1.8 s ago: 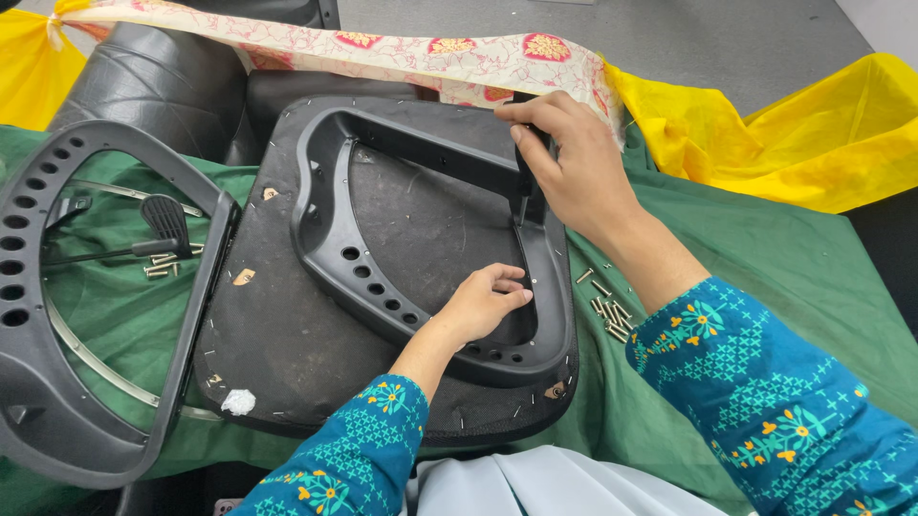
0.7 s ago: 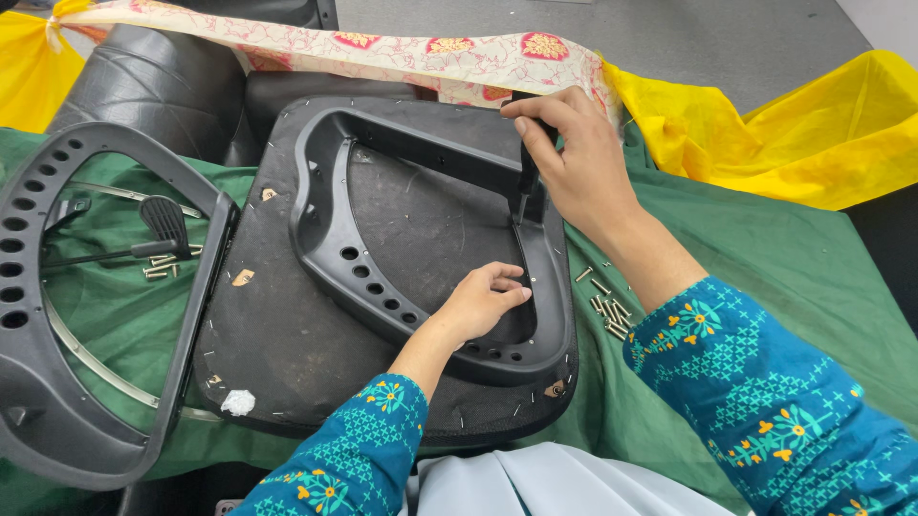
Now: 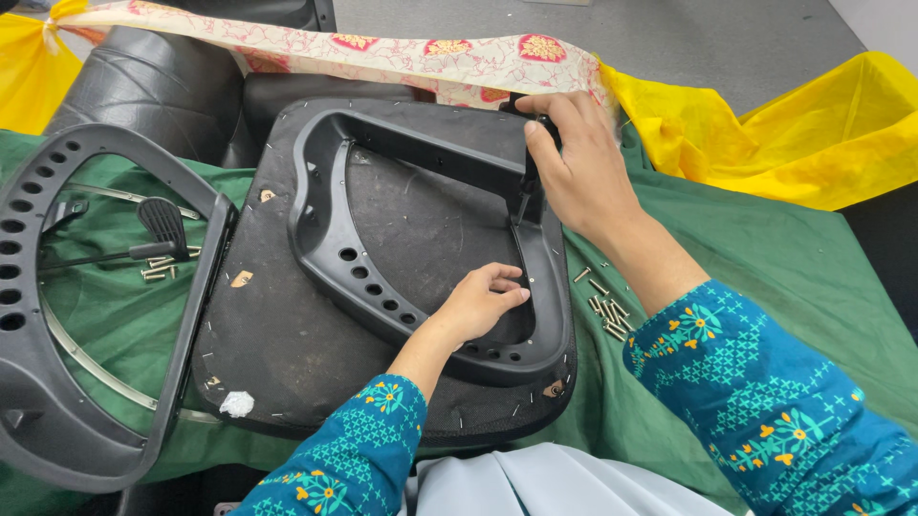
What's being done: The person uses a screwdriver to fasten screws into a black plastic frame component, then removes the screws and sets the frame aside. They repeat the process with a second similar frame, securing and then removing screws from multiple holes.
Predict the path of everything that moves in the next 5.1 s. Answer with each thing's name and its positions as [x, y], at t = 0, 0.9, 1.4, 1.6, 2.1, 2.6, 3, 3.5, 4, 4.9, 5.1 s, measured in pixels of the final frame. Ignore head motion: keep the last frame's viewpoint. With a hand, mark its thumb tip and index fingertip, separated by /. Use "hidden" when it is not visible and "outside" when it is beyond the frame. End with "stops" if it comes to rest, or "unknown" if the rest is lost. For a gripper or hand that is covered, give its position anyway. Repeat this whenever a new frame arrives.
black-handled screwdriver: [531, 171] [541, 171] [546, 175] [557, 184] [591, 217] [618, 271] [598, 240] [588, 191] [562, 193] [553, 189] [552, 192]
right hand: [530, 127]/[521, 107] [550, 130]/[531, 95] [535, 136]/[548, 136] [541, 158]/[566, 150] [591, 217]/[620, 193] [632, 265]/[612, 258] [610, 260]/[617, 238] [588, 174]/[624, 145] [556, 178]/[588, 149] [547, 175]/[571, 146] [550, 178]/[567, 149]

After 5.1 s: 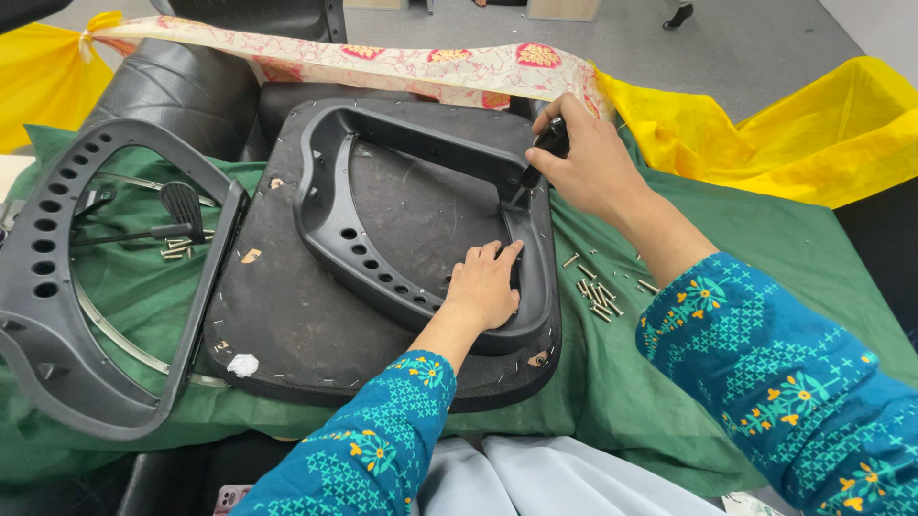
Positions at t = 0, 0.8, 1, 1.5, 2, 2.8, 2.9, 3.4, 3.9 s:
right hand: [532, 154]/[547, 128] [535, 111]/[514, 89] [535, 117]/[530, 109] [531, 117]/[523, 105] [526, 122]/[531, 121] [531, 113]/[512, 87] [529, 117]/[516, 98] [525, 117]/[512, 97] [531, 111]/[514, 105]

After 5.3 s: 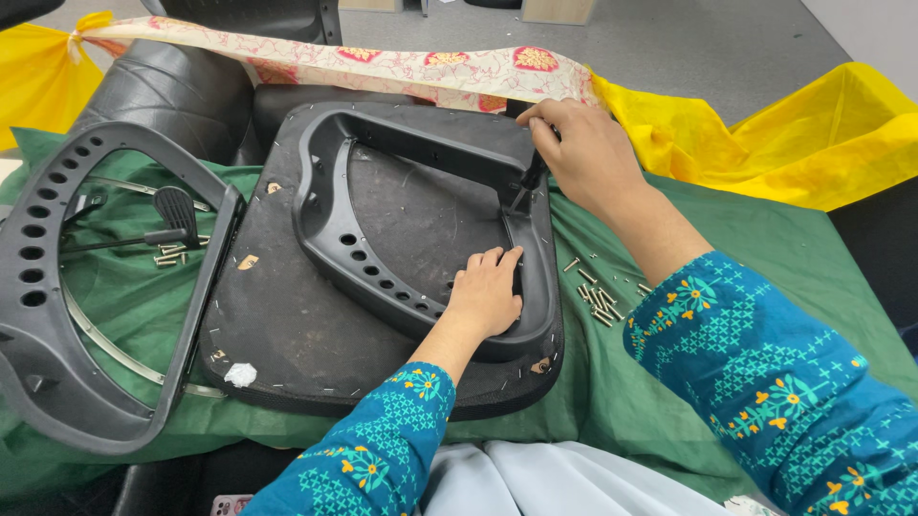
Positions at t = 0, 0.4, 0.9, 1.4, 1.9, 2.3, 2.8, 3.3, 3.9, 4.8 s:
black-handled screwdriver: [535, 168] [534, 170] [551, 180] [569, 193] [498, 214] [514, 212] [508, 208] [506, 209] [506, 210] [496, 221]
left hand: [514, 300]/[515, 246] [513, 300]/[514, 247] [515, 301]/[514, 246] [499, 289]/[497, 229] [500, 273]/[495, 248] [501, 277]/[501, 236] [496, 278]/[501, 231] [499, 274]/[499, 242] [496, 273]/[498, 231] [500, 277]/[495, 244]
right hand: [535, 128]/[527, 122] [543, 136]/[527, 108] [548, 150]/[561, 151] [608, 188]/[601, 189] [515, 225]/[490, 229] [510, 241]/[498, 233] [505, 240]/[499, 236] [504, 242]/[498, 238] [504, 243]/[498, 237] [496, 251]/[493, 244]

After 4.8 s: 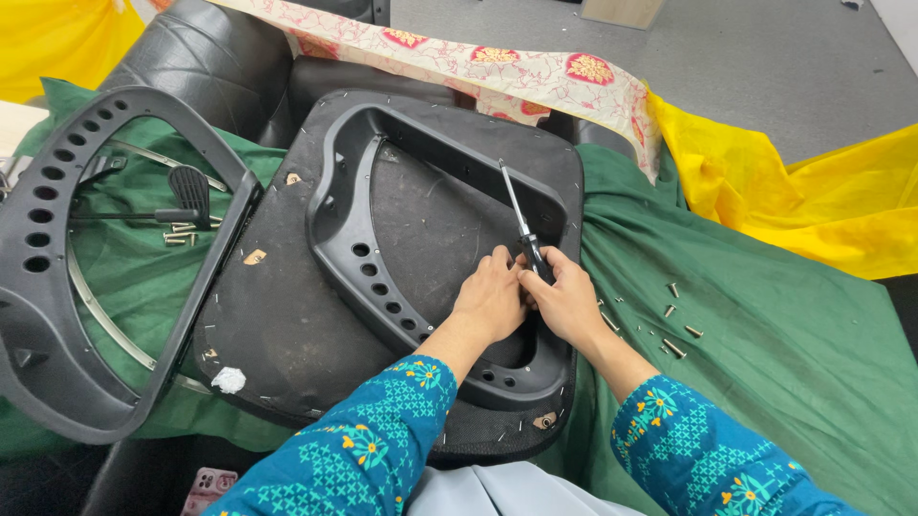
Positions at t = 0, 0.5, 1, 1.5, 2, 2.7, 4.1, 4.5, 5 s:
black-handled screwdriver: [528, 241] [517, 244] [531, 241] [593, 261] [585, 282] [595, 290] outside outside outside
black plastic armrest frame: [373, 281] [373, 281] [361, 279] [376, 293] [383, 289] [387, 291] [736, 392] [731, 380] [752, 396]
left hand: [522, 297]/[522, 262] [489, 315]/[488, 280] [413, 305]/[327, 273] [412, 300]/[330, 273] [369, 252]/[310, 241] [385, 263]/[332, 244] [719, 350]/[689, 291] [718, 346]/[688, 292] [736, 366]/[705, 304]
right hand: [523, 272]/[520, 264] [517, 276]/[518, 267] [510, 275]/[526, 281] [556, 291]/[568, 292] [547, 312]/[565, 310] [559, 308]/[562, 311] outside [886, 503]/outside [904, 443]/outside

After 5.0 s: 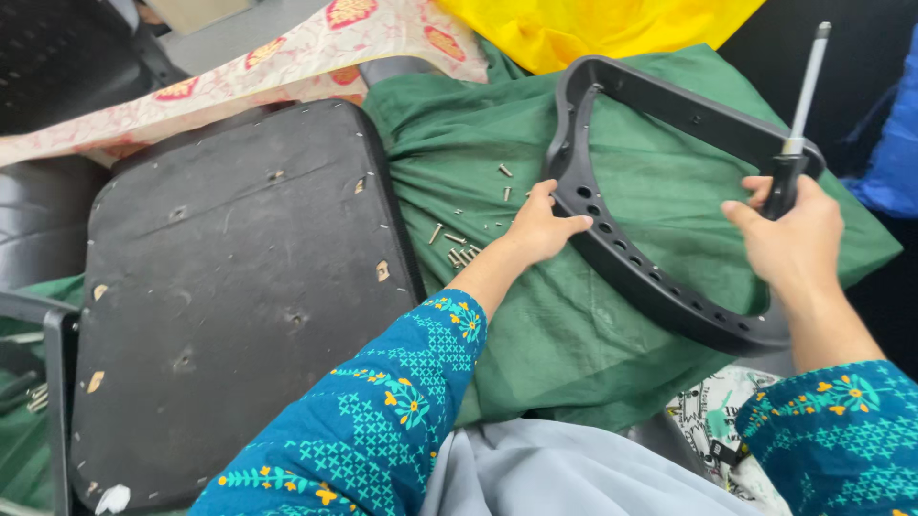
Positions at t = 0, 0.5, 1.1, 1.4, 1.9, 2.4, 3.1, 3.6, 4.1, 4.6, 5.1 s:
black-handled screwdriver: [789, 158] [392, 239] [278, 312] [287, 308] [280, 315] [284, 308] [338, 227] [390, 201] [398, 205] [287, 225] [261, 257]
black plastic armrest frame: [611, 239] [593, 226] stops
black plastic armrest frame: [50, 327] [50, 327] [50, 327] [50, 327] [14, 368] outside [219, 219] [253, 147] [354, 225] [310, 226] [310, 226]
left hand: [584, 221]/[544, 181] [349, 260]/[331, 232] [187, 369]/[164, 354] [97, 438]/[36, 446] outside/[35, 492] [13, 501]/[28, 463] [237, 382]/[241, 349] [172, 348]/[110, 286] [241, 391]/[233, 329] [92, 414]/[40, 431] [119, 458]/[73, 481]
right hand: [730, 211]/[755, 201] [387, 288]/[408, 286] [282, 348]/[303, 344] [288, 341]/[315, 332] [288, 345]/[315, 330] [287, 334]/[312, 332] [306, 252]/[339, 255] [370, 162]/[384, 200] [366, 234]/[395, 234] [292, 273]/[313, 268] [275, 302]/[297, 294]

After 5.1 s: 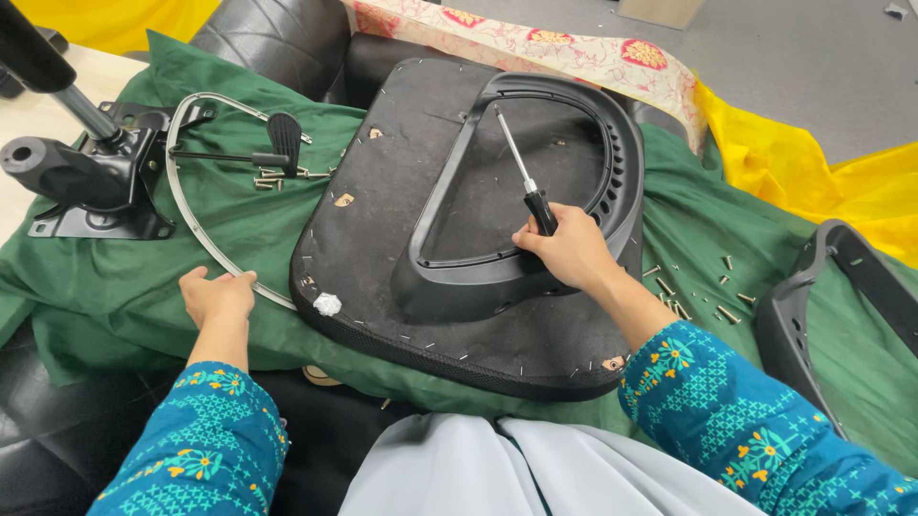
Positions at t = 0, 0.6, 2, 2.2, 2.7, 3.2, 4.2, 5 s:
black-handled screwdriver: [534, 195] [538, 199] [643, 195] [649, 194] [643, 193] [642, 196] [588, 202] [570, 210]
curved silver trim strip: [181, 204] [262, 123] [634, 185] [635, 193] [636, 191] [630, 188] [624, 188] [621, 188]
left hand: [251, 279]/[203, 274] [268, 199]/[249, 164] [548, 250]/[556, 234] [543, 252]/[554, 235] [543, 250]/[555, 235] [537, 250]/[549, 234] [540, 248]/[534, 241] [530, 265]/[539, 231]
right hand: [517, 238]/[538, 242] [520, 242]/[541, 245] [600, 220]/[613, 232] [604, 219]/[617, 229] [601, 219]/[614, 229] [599, 222]/[611, 233] [568, 234]/[589, 239] [561, 239]/[577, 217]

